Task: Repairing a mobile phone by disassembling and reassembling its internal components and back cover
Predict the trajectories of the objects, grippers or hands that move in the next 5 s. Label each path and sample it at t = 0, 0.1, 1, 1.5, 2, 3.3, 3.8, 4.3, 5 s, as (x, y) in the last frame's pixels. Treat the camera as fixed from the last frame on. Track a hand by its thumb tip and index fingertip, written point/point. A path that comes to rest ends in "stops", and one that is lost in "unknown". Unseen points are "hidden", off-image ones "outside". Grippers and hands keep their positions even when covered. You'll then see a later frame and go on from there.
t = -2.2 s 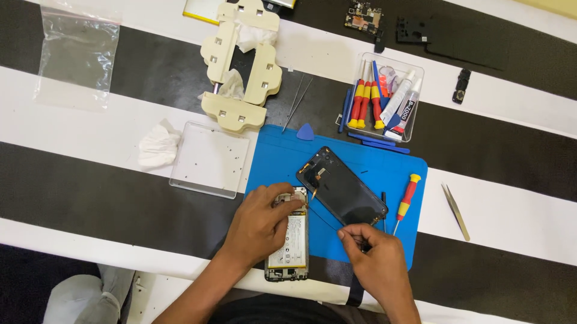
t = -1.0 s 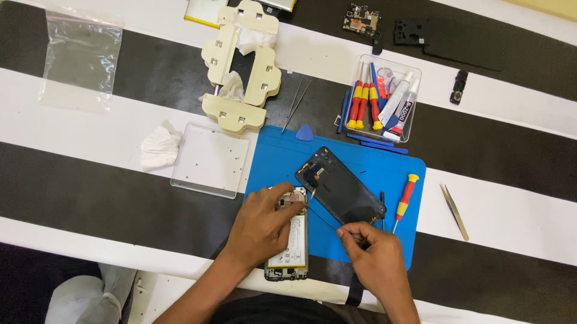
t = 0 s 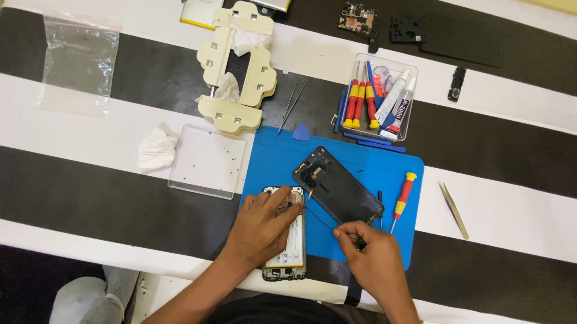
small circuit board with thin antenna cable: (357, 243) (357, 244) (355, 252) (343, 270) (334, 218) (317, 273) (304, 272) (295, 275) (295, 271)
left hand: (287, 216)/(301, 205) (287, 215)/(300, 205) (279, 217)/(295, 201) (276, 212)/(288, 196) (277, 213)/(290, 197) (277, 216)/(297, 196) (278, 213)/(294, 195) (279, 212)/(293, 194) (285, 292)/(285, 268)
right hand: (337, 235)/(336, 233) (336, 235)/(335, 233) (338, 242)/(338, 237) (340, 242)/(338, 238) (345, 243)/(343, 240) (322, 242)/(319, 243) (316, 248)/(314, 243) (309, 249)/(308, 247) (306, 253)/(308, 251)

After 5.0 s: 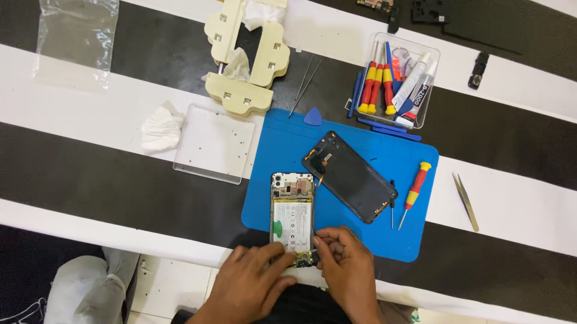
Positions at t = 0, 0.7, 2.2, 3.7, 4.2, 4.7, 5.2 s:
small circuit board with thin antenna cable: (304, 258) (296, 251) (293, 263) (292, 262) (296, 262) (296, 262) (301, 263)
left hand: (293, 279)/(294, 255) (276, 269)/(285, 250) (285, 280)/(285, 263) (276, 271)/(280, 257) (273, 270)/(284, 259) (277, 274)/(287, 261) (283, 273)/(294, 259)
right hand: (314, 241)/(316, 239) (314, 234)/(318, 217) (308, 224)/(313, 217) (312, 224)/(316, 218) (316, 261)/(316, 245) (319, 246)/(317, 238) (305, 238)/(306, 241)

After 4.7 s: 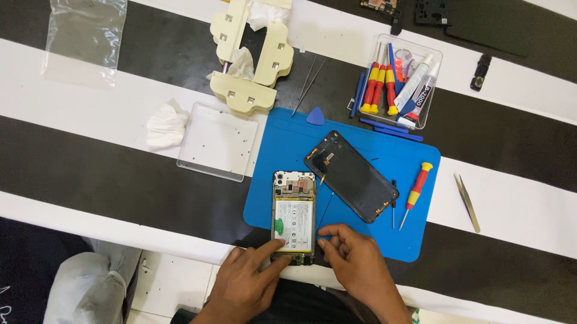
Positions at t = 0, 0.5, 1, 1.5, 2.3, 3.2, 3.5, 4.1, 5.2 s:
small circuit board with thin antenna cable: (297, 259) (302, 259) (302, 260) (303, 260) hidden (340, 258) stops
left hand: (277, 270)/(288, 258) (283, 269)/(294, 255) (284, 271)/(296, 256) (285, 269)/(296, 256) (273, 245)/(282, 225) (295, 183)/(310, 177) (285, 187)/(307, 181) (287, 188)/(304, 186) (294, 198)/(307, 188)
right hand: (320, 243)/(318, 236) (305, 235)/(307, 238) (312, 225)/(314, 231) (315, 215)/(322, 202) (336, 224)/(331, 221) (329, 200)/(329, 198) (326, 197)/(326, 201) stops

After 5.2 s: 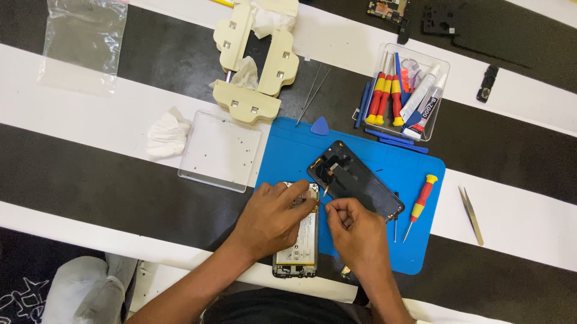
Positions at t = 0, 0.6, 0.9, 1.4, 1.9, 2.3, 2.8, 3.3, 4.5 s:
small circuit board with thin antenna cable: (345, 270) (346, 270) (346, 269) (354, 261) stops
red and yellow screwdriver: (420, 203) (420, 203) (420, 203) (420, 203) (421, 203) (421, 206) (353, 196) (376, 221) (413, 220)
left hand: (298, 211)/(311, 202) (287, 211)/(312, 202) (296, 216)/(313, 203) (293, 223)/(311, 204) (293, 218)/(312, 204) (295, 217)/(312, 203) (294, 214)/(309, 200) (298, 212)/(309, 198) (308, 251)/(295, 202)
right hand: (328, 208)/(327, 212) (329, 209)/(326, 211) (329, 210)/(326, 212) (430, 211)/(440, 205) (420, 198)/(438, 183) (427, 205)/(456, 181) (355, 202)/(381, 182) (373, 227)/(382, 186) (392, 211)/(401, 182)

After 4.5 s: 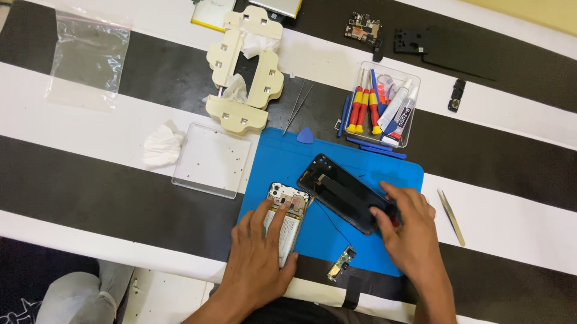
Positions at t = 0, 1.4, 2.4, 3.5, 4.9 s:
opened phone body with battery: (282, 225) (297, 221) (297, 215) hidden (291, 233)
blue phone back cover with black inside: (347, 193) (266, 235) (270, 214) (280, 223) (286, 200)
small circuit board with thin antenna cable: (342, 263) hidden (332, 269) stops
left hand: (297, 253)/(283, 205) (248, 217)/(249, 187) (296, 250)/(298, 226) (294, 257)/(258, 220) (282, 225)/(280, 191)
right hand: (374, 212)/(381, 184) (295, 267)/(300, 241) (328, 219)/(328, 203) (327, 216)/(325, 204) (342, 215)/(347, 218)

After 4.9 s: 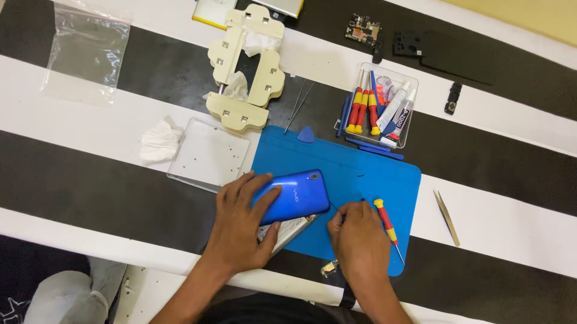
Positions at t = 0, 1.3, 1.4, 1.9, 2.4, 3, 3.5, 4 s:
opened phone body with battery: (290, 231) (262, 236) (272, 232) (278, 232) (293, 230) stops
left hand: (281, 223)/(279, 189) (311, 250)/(323, 235) (315, 252)/(325, 236) (311, 259)/(325, 241) (295, 219)/(287, 178) (296, 212)/(286, 181) stops
right hand: (340, 214)/(344, 217) (341, 238)/(347, 241) (340, 245)/(347, 250) (328, 244)/(334, 230) (349, 222)/(360, 216) (352, 225)/(359, 225) (348, 227)/(360, 220) (360, 225)/(362, 225)

